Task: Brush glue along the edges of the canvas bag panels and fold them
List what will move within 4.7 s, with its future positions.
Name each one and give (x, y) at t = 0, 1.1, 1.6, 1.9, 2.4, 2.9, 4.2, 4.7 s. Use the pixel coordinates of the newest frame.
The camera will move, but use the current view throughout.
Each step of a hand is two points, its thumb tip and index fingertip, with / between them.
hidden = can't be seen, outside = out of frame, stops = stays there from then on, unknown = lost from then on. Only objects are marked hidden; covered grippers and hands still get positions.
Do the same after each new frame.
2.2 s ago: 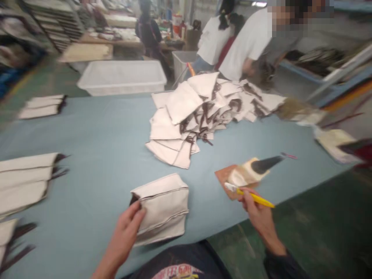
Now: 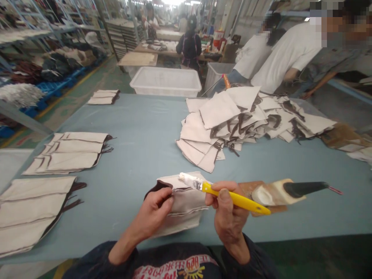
yellow-handled glue brush: (224, 194) (205, 195) (219, 188) (209, 199) (210, 209) (211, 198) (189, 182) (200, 179)
cream canvas bag panel with brown trim: hidden (174, 189) (175, 191) (175, 192) (174, 195) (178, 207) (175, 215) (185, 208)
right hand: (221, 190)/(211, 192) (209, 182)/(206, 195) (222, 179)/(216, 189) (211, 187)/(207, 200) (210, 197)/(205, 208) (212, 191)/(205, 198) (185, 181)/(179, 179) (194, 177)/(189, 176)

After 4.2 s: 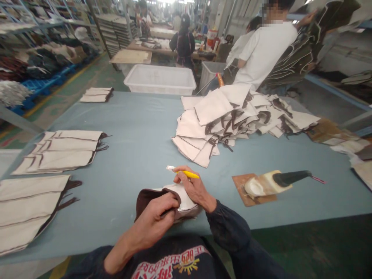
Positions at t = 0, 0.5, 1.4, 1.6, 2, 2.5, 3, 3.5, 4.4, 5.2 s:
yellow-handled glue brush: (185, 173) (195, 170) (206, 176) (216, 172) (213, 178) (225, 180) (203, 201) (213, 193) (229, 185) (225, 202)
cream canvas bag panel with brown trim: (171, 203) (182, 196) (188, 194) (190, 194) (187, 195) (187, 193) (181, 186) (181, 183) (183, 184) (185, 187)
left hand: (172, 211)/(174, 220) (170, 220)/(175, 204) (186, 188)/(186, 192) (183, 186)/(186, 190) (182, 187)/(184, 192) (178, 188)/(179, 197) (175, 195)/(178, 204) (176, 194)/(179, 204) (178, 198)/(179, 210) (181, 199)/(182, 211)
right hand: (181, 172)/(175, 171) (189, 168)/(185, 168) (199, 171)/(193, 177) (206, 170)/(198, 174) (203, 174)/(195, 178) (217, 174)/(207, 178) (193, 193)/(190, 202) (202, 186)/(195, 194) (225, 176)/(216, 186) (219, 191)/(210, 198)

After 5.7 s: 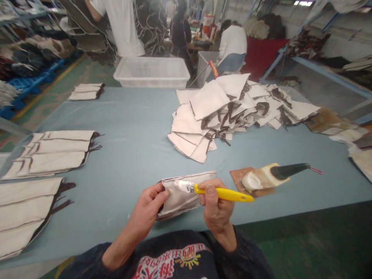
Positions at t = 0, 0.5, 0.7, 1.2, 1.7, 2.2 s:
yellow-handled glue brush: (214, 191) (218, 181) (214, 179) (227, 181) (208, 181) (207, 185)
cream canvas bag panel with brown trim: (183, 195) (178, 196) (178, 195) (142, 159) (140, 182) (138, 190)
left hand: (173, 192)/(179, 189) (168, 193)/(176, 195) (165, 196)/(170, 204) (135, 177)/(138, 185) (141, 200)/(141, 210) (105, 171)/(110, 175)
right hand: (207, 185)/(197, 189) (214, 176)/(203, 179) (212, 172)/(202, 177) (225, 171)/(217, 177) (207, 172)/(201, 179) (205, 176)/(200, 182)

